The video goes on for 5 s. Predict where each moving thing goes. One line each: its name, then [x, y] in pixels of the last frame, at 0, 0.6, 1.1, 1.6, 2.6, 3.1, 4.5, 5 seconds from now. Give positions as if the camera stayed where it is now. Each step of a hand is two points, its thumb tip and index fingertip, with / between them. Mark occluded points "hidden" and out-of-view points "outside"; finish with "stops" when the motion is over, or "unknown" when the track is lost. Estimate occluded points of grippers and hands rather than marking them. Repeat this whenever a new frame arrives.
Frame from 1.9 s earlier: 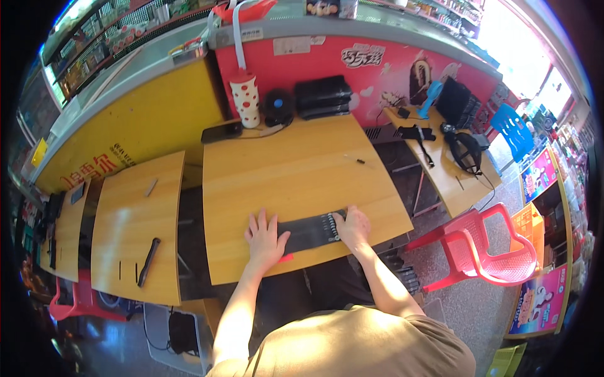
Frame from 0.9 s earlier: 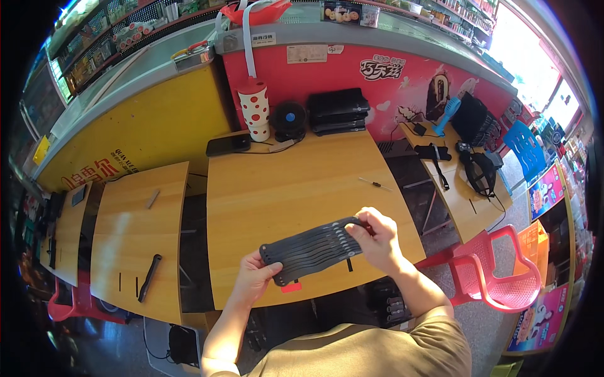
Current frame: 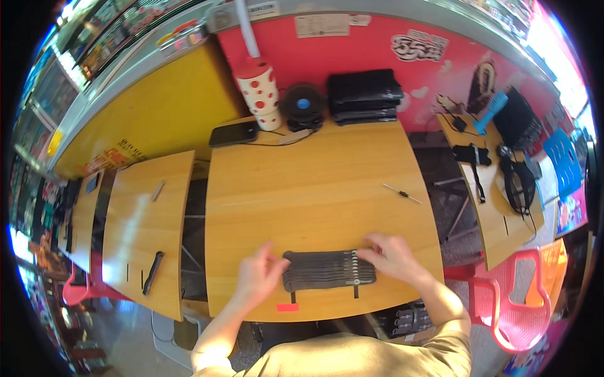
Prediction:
bundle of grey plastic sheets with white logos: [328, 270] [332, 270] [332, 270] [332, 270] [332, 270] [332, 269] [333, 283] [322, 144]
tall stack of black sheets: [363, 96] [363, 96] [367, 94] [378, 122] [327, 173] [333, 184] stops
left hand: [284, 263]/[280, 247] [358, 135]/[334, 123] [344, 126]/[330, 113] [351, 154]/[350, 146] [299, 201]/[304, 185] [298, 270]/[287, 249] [293, 278]/[297, 276] [274, 144]/[273, 133]
right hand: [365, 250]/[368, 239] [426, 95]/[416, 101] [417, 93]/[398, 104] [428, 125]/[416, 137] [391, 157]/[381, 174] [374, 264]/[384, 243] [371, 276]/[367, 264] [373, 131]/[373, 109]

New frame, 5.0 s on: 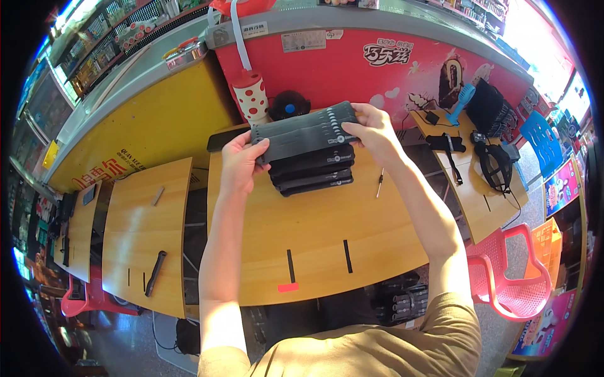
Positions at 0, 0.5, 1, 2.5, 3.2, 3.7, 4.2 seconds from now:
bundle of grey plastic sheets with white logos: [304, 133] [309, 150] [309, 151] [306, 145] [302, 148] [298, 120] [312, 143]
left hand: [266, 139]/[264, 131] [279, 156]/[270, 150] [280, 161]/[273, 157] [279, 160]/[264, 144] [329, 157]/[329, 136] [306, 127]/[302, 107] [326, 154]/[338, 128]
right hand: [344, 123]/[343, 106] [340, 147]/[345, 133] [341, 142]/[348, 129] [339, 137]/[340, 125] [345, 159]/[351, 152] [344, 158]/[348, 152] [355, 154]/[351, 149]

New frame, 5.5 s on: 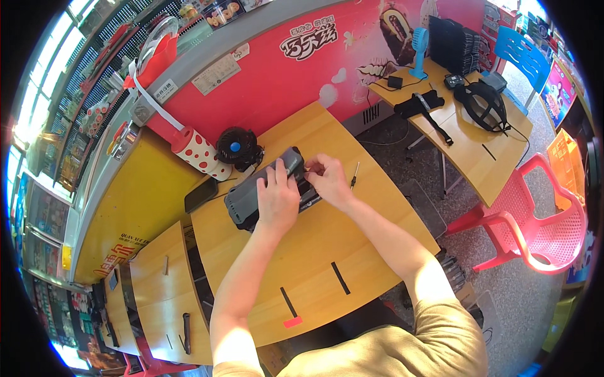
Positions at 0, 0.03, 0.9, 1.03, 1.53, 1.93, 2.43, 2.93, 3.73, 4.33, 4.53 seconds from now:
left hand: [289, 182]/[283, 172] [291, 185]/[285, 175] [292, 190]/[289, 172] [291, 191]/[288, 172] [286, 179]/[281, 168] [290, 180]/[285, 175] [275, 174]/[267, 162] [290, 192]/[311, 172] [242, 180]/[244, 175] [221, 192]/[237, 182] [218, 192]/[235, 179]
right hand: [307, 175]/[308, 168] [306, 175]/[307, 167] [307, 179]/[308, 175] [308, 178]/[308, 173] [308, 178]/[306, 173] [307, 177]/[306, 171] [306, 181]/[306, 172] [311, 177]/[309, 172] [299, 205]/[274, 171] [295, 202]/[284, 169] [293, 201]/[284, 170]

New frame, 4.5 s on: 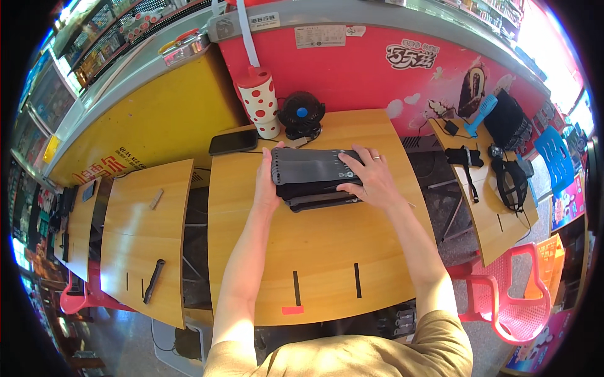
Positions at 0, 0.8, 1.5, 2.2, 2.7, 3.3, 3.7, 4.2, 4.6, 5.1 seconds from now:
bundle of grey plastic sheets with white logos: [316, 166] [311, 165] [311, 164] [314, 161] [314, 158] [316, 154] [319, 156] [317, 158] [321, 151] [381, 129]
left hand: [264, 148]/[283, 142] [262, 147]/[287, 145] [261, 146]/[286, 143] [279, 152]/[288, 146] [284, 163]/[287, 168] [284, 176]/[287, 160] [286, 182]/[291, 162] [290, 183]/[289, 164] [289, 174]/[287, 157] [290, 169]/[297, 148]
right hand: [339, 190]/[343, 157] [334, 189]/[300, 145] [319, 194]/[298, 145] [317, 189]/[293, 143] [317, 187]/[296, 145] [320, 177]/[296, 141] [317, 176]/[291, 150] [311, 170]/[282, 156] [317, 160]/[292, 141] [392, 151]/[376, 115]

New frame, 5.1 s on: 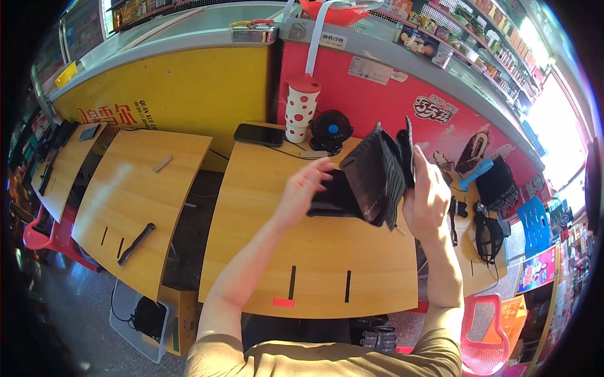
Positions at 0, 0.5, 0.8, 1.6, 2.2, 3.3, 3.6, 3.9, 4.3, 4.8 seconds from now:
bundle of grey plastic sheets with white logos: [410, 160] [409, 246] [414, 253] [421, 276] [432, 293] [391, 262] [386, 257] stops
bundle of black sheets: [393, 174] [392, 253] [379, 268] [338, 311] [347, 254] [301, 249] [287, 254] [271, 242] [278, 241] [276, 239]
thin bundle of grey plastic sheets: [366, 177] [345, 247] [345, 247] [345, 247] hidden [304, 243] [287, 246] [271, 234] [278, 231] [275, 226]
left hand: [323, 172]/[327, 157] [376, 299]/[386, 258] [358, 287]/[365, 256] [330, 305]/[330, 292] [343, 248]/[338, 243] [267, 246]/[282, 221] [256, 245]/[265, 234] [251, 243]/[233, 205] [254, 238]/[243, 207] [250, 241]/[244, 218]
right hand: [413, 179]/[416, 148] [407, 265]/[418, 245] [408, 278]/[422, 259] [444, 284]/[451, 276] [467, 299]/[475, 285] [364, 264]/[372, 233] [299, 270]/[304, 221] [295, 251]/[295, 234] [297, 245]/[308, 211] [296, 240]/[307, 210]

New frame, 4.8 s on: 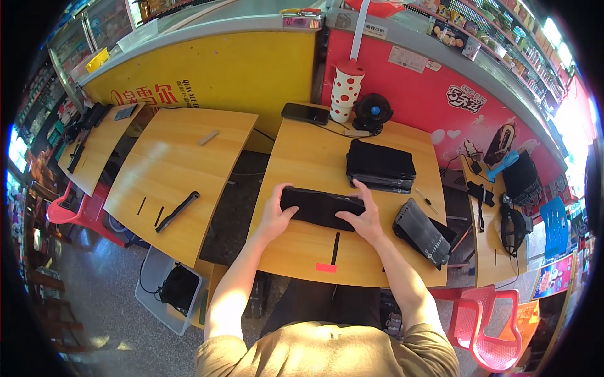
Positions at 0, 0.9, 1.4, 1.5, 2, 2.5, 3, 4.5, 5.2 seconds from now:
bundle of black sheets: [322, 208] [337, 200] [383, 153] [380, 155] [378, 159] [378, 161] [379, 159] [382, 162] [389, 161]
left hand: [296, 209]/[293, 187] [302, 187]/[303, 179] [360, 141]/[360, 139] [355, 143]/[355, 141] [351, 146]/[344, 139] [353, 143]/[348, 139] [352, 141]/[346, 140] [377, 183]/[376, 146] [406, 202]/[410, 207]
right hand: [340, 210]/[353, 181] [367, 205]/[381, 174] [410, 152]/[409, 147] [406, 155]/[408, 148] [402, 162]/[408, 155] [402, 163]/[408, 158] [405, 154]/[409, 152] [414, 163]/[417, 157] [411, 231]/[429, 200]

